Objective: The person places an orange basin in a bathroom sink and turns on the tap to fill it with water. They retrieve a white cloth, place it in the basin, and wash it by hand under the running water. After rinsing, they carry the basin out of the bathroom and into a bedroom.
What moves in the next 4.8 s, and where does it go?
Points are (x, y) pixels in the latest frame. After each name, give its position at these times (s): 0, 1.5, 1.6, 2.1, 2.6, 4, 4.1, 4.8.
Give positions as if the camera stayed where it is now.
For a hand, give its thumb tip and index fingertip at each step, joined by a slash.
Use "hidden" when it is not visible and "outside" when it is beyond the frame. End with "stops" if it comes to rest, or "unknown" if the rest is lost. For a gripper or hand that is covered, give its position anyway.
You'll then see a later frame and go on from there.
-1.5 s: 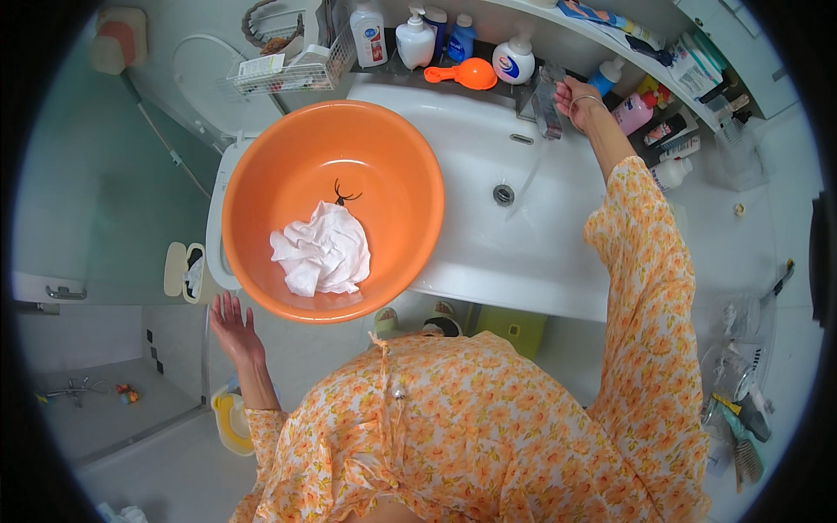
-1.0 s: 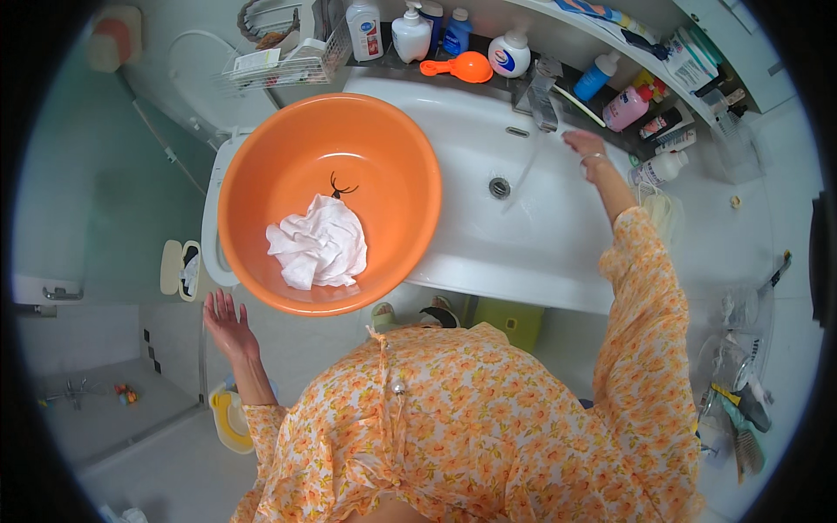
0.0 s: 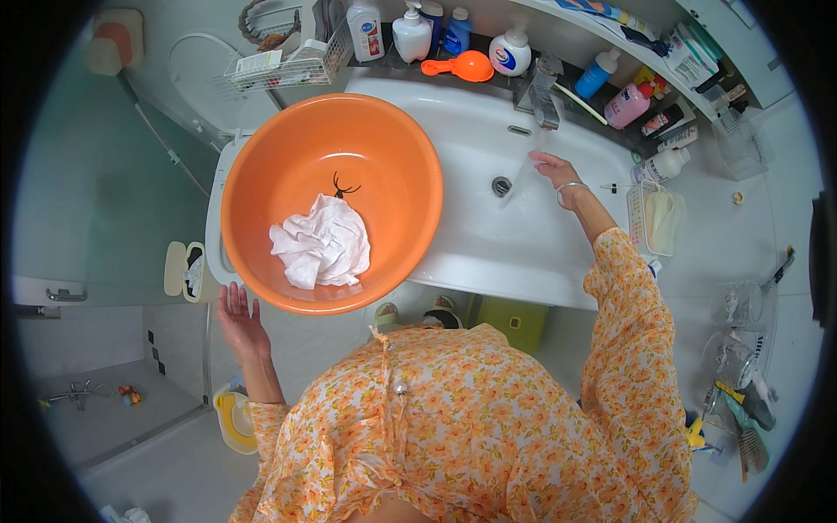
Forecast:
left hand: (218, 303)/(224, 287) (224, 298)/(235, 280) (225, 296)/(236, 278) (226, 291)/(239, 272) (226, 294)/(240, 274) (232, 286)/(247, 268) stops
right hand: (539, 169)/(529, 157) (533, 186)/(532, 166) (533, 188)/(531, 168) (536, 179)/(536, 158) (532, 185)/(533, 163) (524, 212)/(524, 192) (524, 213)/(526, 193) (546, 159)/(541, 158)

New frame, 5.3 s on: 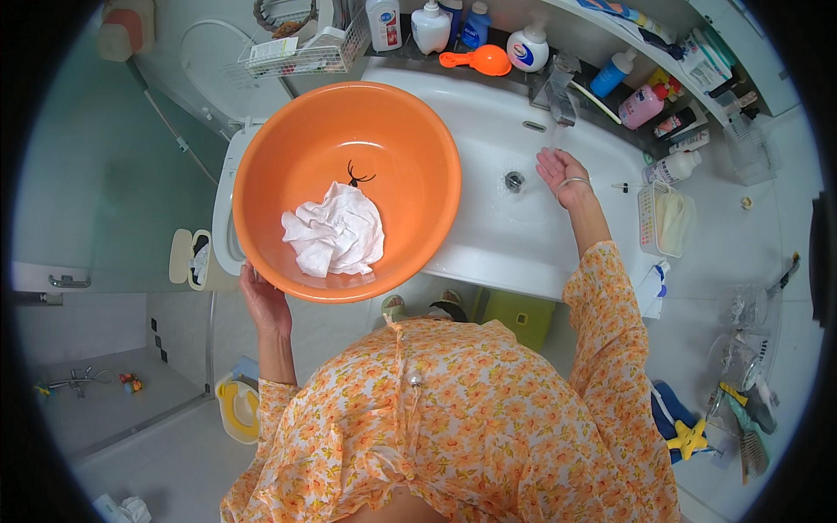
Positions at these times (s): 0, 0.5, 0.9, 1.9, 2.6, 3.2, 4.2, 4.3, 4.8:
left hand: (243, 269)/(256, 252) (245, 266)/(260, 249) (245, 265)/(260, 248) (246, 267)/(259, 251) (254, 265)/(265, 250) (258, 267)/(267, 252) stops

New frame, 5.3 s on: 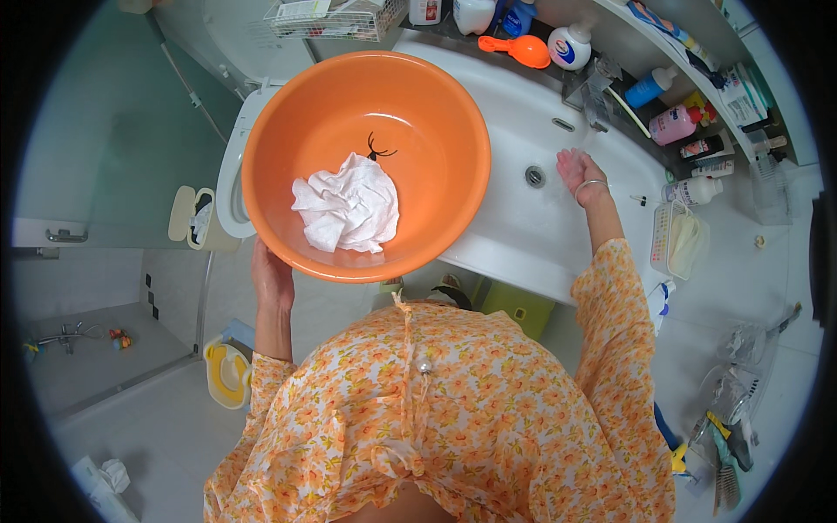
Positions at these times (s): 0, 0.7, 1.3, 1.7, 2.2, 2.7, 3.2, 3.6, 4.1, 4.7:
right hand: (580, 151)/(570, 149) (574, 148)/(571, 147) (582, 145)/(575, 140) (574, 156)/(570, 148) (568, 175)/(558, 175) (584, 144)/(577, 137) (568, 161)/(561, 158) (576, 140)/(569, 138) (569, 157)/(563, 157) (582, 141)/(574, 138)

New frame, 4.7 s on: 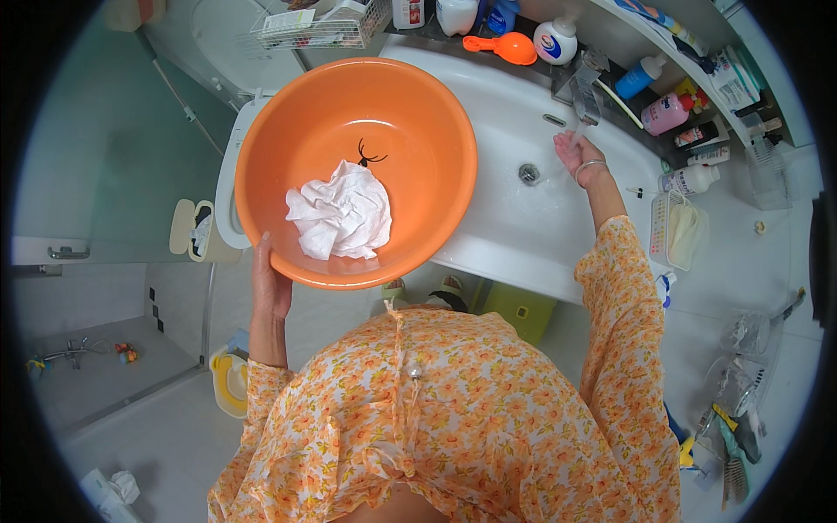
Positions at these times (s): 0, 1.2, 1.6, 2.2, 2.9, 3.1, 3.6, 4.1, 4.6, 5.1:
orange plastic basin: hidden (356, 172) (355, 172) (355, 172) (355, 171) (355, 170) (355, 171) (357, 170) (370, 168) (446, 164)
right hand: (574, 135)/(565, 133) (571, 145)/(563, 145) (568, 133)/(564, 135) (573, 138)/(564, 138) (615, 101)/(609, 103) (609, 72)/(600, 76) (599, 61)/(589, 67) (558, 134)/(550, 137) (565, 137)/(559, 137) (580, 160)/(575, 159)

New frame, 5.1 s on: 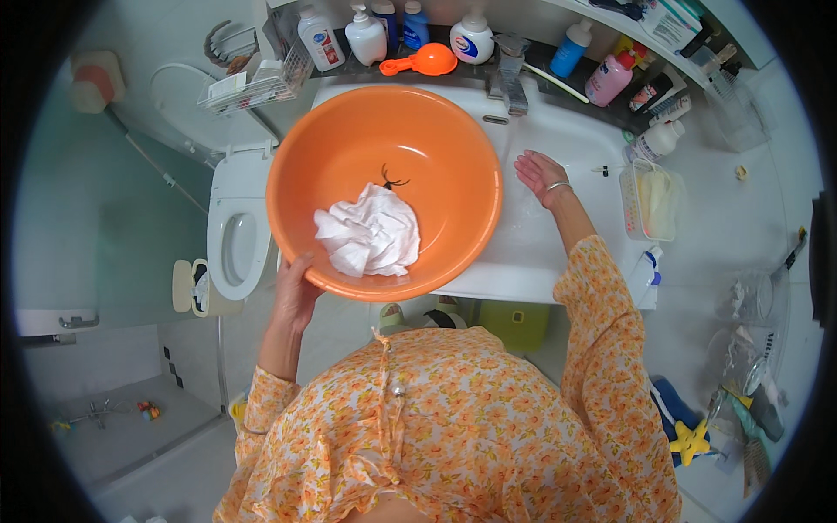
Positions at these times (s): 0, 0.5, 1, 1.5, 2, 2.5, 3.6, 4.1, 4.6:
orange plastic basin: (385, 192) (455, 179) stops
left hand: (310, 254)/(309, 241) (394, 214)/(390, 209) (412, 220)/(401, 207) (361, 244)/(352, 227) (291, 281)/(302, 268) (290, 285)/(302, 272) stops
right hand: (531, 152)/(526, 153) (549, 134)/(545, 134) (511, 127)/(507, 128) (510, 135)/(506, 138) stops

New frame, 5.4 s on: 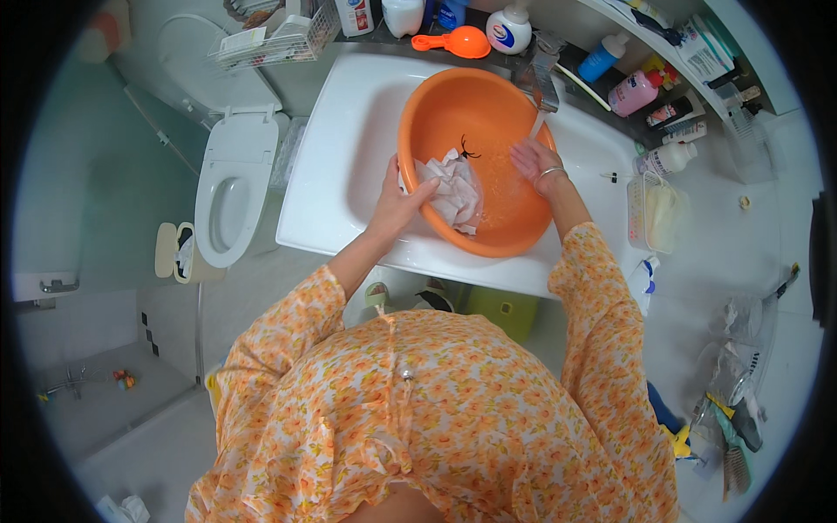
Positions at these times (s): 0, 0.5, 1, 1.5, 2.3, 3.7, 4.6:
orange plastic basin: (477, 162) (439, 155) (349, 166) (337, 171) stops
left hand: (430, 184)/(409, 162) (372, 178)/(362, 150) (268, 221)/(261, 194) (250, 227)/(246, 203) (240, 217)/(247, 207) stops
right hand: (529, 137)/(523, 140) (536, 122)/(526, 124) (537, 118)/(525, 119) (533, 122)/(530, 126) (521, 134)/(519, 135) (552, 44)/(548, 47) (516, 133)/(514, 135)

